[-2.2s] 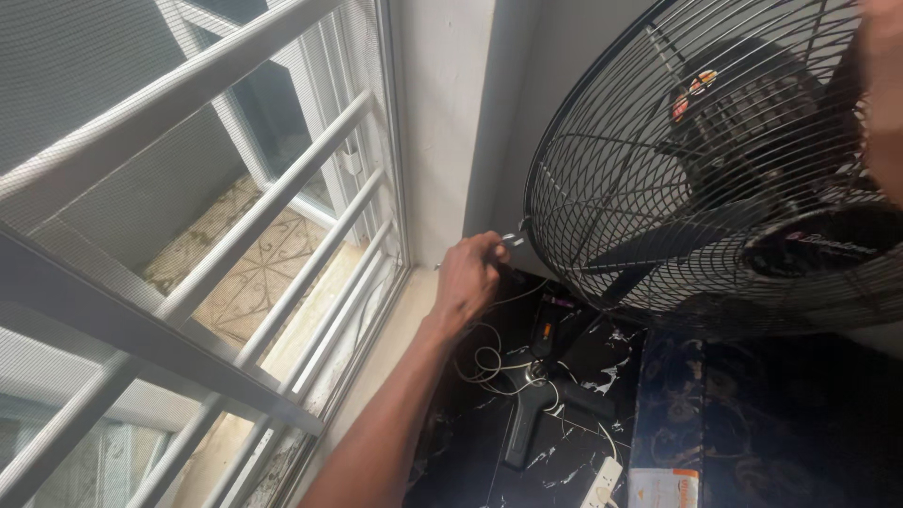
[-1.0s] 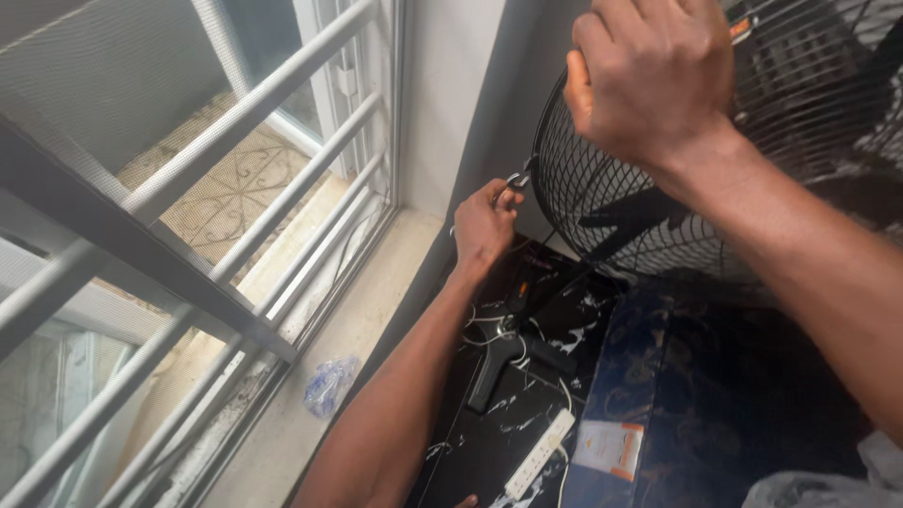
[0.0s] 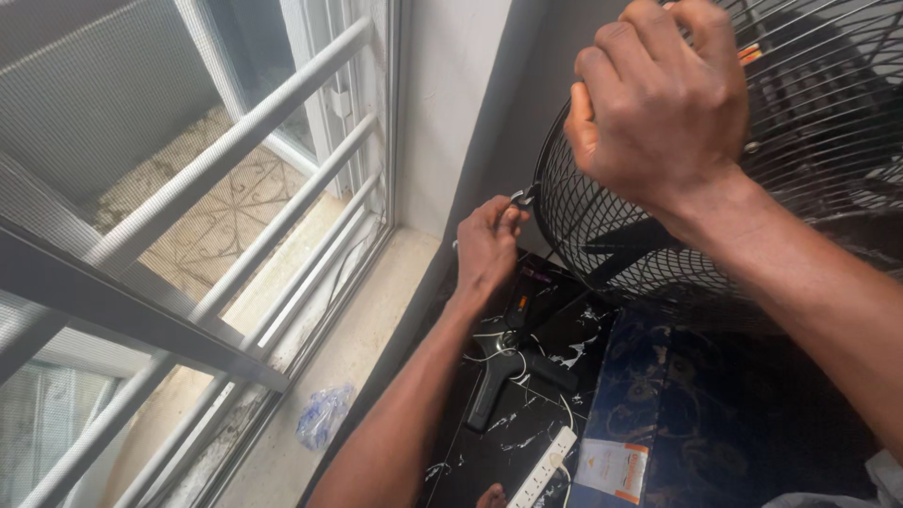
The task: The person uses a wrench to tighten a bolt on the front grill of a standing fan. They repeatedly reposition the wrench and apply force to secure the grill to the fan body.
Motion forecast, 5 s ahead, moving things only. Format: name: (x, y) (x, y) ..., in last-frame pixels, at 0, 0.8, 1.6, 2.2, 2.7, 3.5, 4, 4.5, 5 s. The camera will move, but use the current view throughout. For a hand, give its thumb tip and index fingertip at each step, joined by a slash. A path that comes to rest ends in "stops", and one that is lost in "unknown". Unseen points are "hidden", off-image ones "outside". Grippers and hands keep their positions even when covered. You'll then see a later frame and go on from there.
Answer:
silver open-ended wrench: (505, 212) (507, 211) (507, 208) (504, 209) (509, 208) (501, 210) (507, 210) (515, 212) (524, 220)
left hand: (513, 206)/(519, 212) (514, 206)/(522, 212) (518, 200)/(526, 215) (518, 198)/(521, 213) (516, 204)/(511, 218) (514, 207)/(509, 216) (515, 201)/(516, 217) (518, 200)/(523, 222) (521, 211)/(545, 225)
right hand: (606, 91)/(608, 78) (539, 100)/(591, 84) (545, 89)/(592, 86) (548, 89)/(598, 93) (542, 93)/(590, 101) (546, 91)/(590, 96) (543, 90)/(587, 94) (541, 87)/(588, 92) (551, 88)/(591, 94)

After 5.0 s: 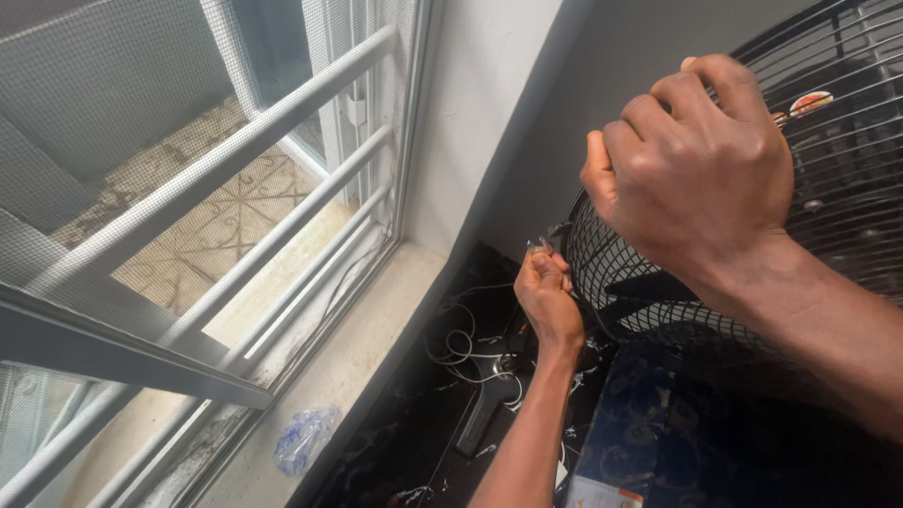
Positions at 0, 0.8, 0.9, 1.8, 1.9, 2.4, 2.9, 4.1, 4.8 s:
silver open-ended wrench: (542, 255) (500, 296) (508, 294) (516, 316) (519, 316) (523, 323) (517, 346) (544, 320) (535, 314)
left hand: (540, 245)/(564, 263) (486, 264)/(489, 315) (500, 261)/(507, 307) (544, 276)/(522, 301) (546, 293)/(534, 301) (544, 300)/(533, 302) (481, 265)/(504, 319) (477, 244)/(477, 241) (517, 286)/(478, 263)
right hand: (599, 131)/(643, 143) (489, 300)/(493, 284) (500, 296)/(505, 283) (519, 303)/(509, 293) (523, 310)/(512, 292) (526, 306)/(511, 291) (528, 307)/(504, 307) (541, 328)/(522, 323) (533, 321)/(515, 318)

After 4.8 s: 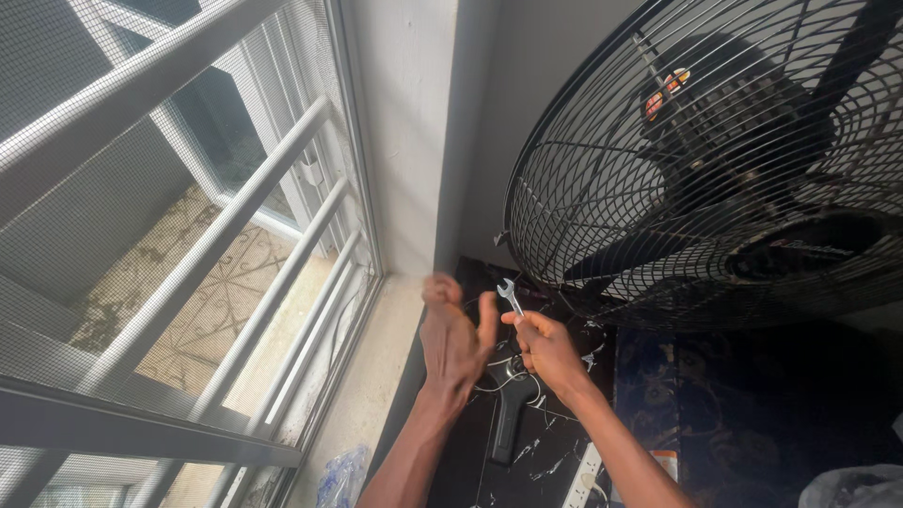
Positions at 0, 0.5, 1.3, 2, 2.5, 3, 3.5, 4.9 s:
silver open-ended wrench: (519, 313) (514, 309) (491, 278) (498, 295) (561, 294) (554, 305) (555, 311) (488, 211)
left hand: (490, 293)/(451, 283) (475, 283)/(464, 313) (489, 277)/(497, 277) (489, 286)/(502, 275) (501, 213)/(509, 256) (499, 207)/(493, 264) (499, 208)/(484, 262) (503, 216)/(504, 264)
right hand: (519, 320)/(503, 322) (512, 319)/(498, 322) (514, 312)/(514, 304) (505, 327)/(504, 278) (558, 288)/(546, 289) (555, 301)/(541, 285) (561, 301)/(543, 288) (518, 197)/(542, 204)

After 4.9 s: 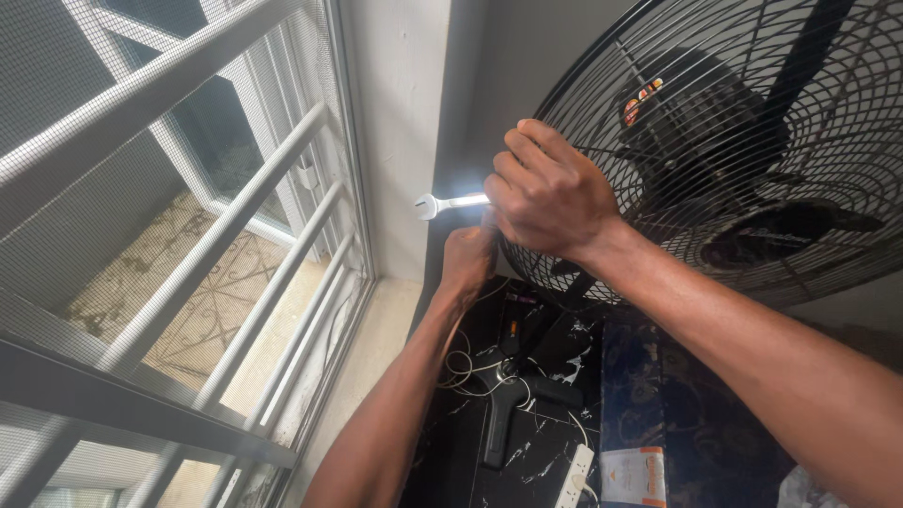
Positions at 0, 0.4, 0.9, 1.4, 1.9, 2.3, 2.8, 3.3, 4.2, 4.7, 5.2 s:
silver open-ended wrench: (476, 200) (465, 301) (509, 289) (500, 294) (492, 263) (487, 258) (489, 252) (481, 252) (488, 254) (495, 257) (511, 267)
left hand: (491, 210)/(492, 257) (449, 234)/(459, 251) (587, 213)/(523, 103) (480, 256)/(476, 247) (494, 265)/(495, 260) (485, 258)/(497, 257) (484, 248)/(495, 250) (476, 243)/(484, 248) (484, 244)/(494, 251) (488, 240)/(502, 258) (487, 239)/(512, 247)
right hand: (503, 187)/(525, 193) (472, 292)/(492, 295) (503, 292)/(495, 282) (493, 289)/(497, 284) (504, 277)/(495, 263) (494, 164)/(509, 140) (504, 157)/(515, 145) (507, 156)/(517, 146) (500, 147)/(515, 146) stops

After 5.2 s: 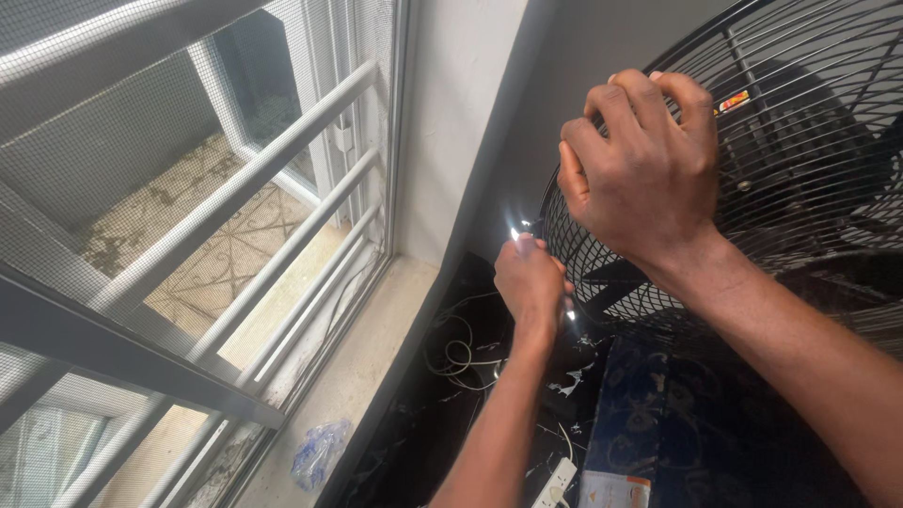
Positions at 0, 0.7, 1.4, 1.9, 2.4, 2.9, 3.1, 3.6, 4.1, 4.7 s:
silver open-ended wrench: (542, 270) (522, 249) (521, 249) (523, 251) (529, 254) (525, 249) (528, 253) (532, 260) (517, 260) (535, 262)
left hand: (523, 235)/(547, 248) (525, 237)/(529, 262) (527, 241)/(523, 263) (523, 238)/(527, 260) (527, 238)/(546, 262) (521, 238)/(533, 262) (521, 248)/(530, 258) (529, 253)/(536, 260) (521, 255)/(516, 258) (534, 249)/(524, 262)
right hand: (567, 134)/(588, 142) (566, 139)/(581, 140) (562, 143)/(578, 144) (564, 143)/(579, 147) (564, 140)/(588, 151) (561, 147)/(581, 155) (557, 150)/(583, 157) (556, 147)/(581, 156) (559, 156)/(581, 162) (562, 155)/(583, 162)

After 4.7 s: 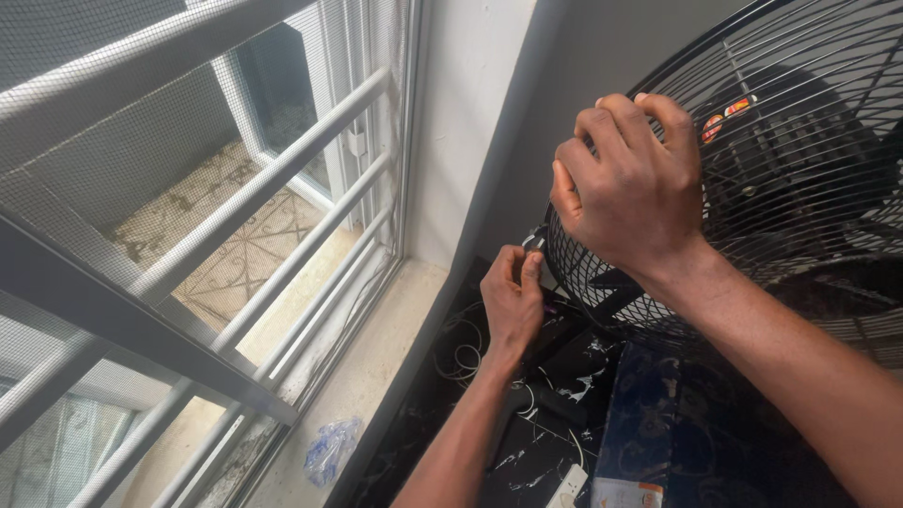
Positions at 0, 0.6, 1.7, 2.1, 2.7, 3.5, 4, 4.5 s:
silver open-ended wrench: (539, 262) (538, 260) (539, 253) (526, 245) (538, 278) (531, 261) (539, 199) (508, 272)
left hand: (538, 249)/(528, 263) (539, 245)/(532, 261) (537, 238)/(543, 256) (531, 232)/(532, 252) (530, 236)/(544, 249) (528, 251)/(549, 270) (541, 206)/(539, 237) (506, 237)/(525, 251)
right hand: (561, 157)/(582, 163) (559, 159)/(579, 163) (565, 159)/(582, 160) (563, 163)/(581, 162) (562, 164)/(583, 168) (559, 167)/(576, 169) (555, 177)/(576, 172) (544, 295)/(546, 285)

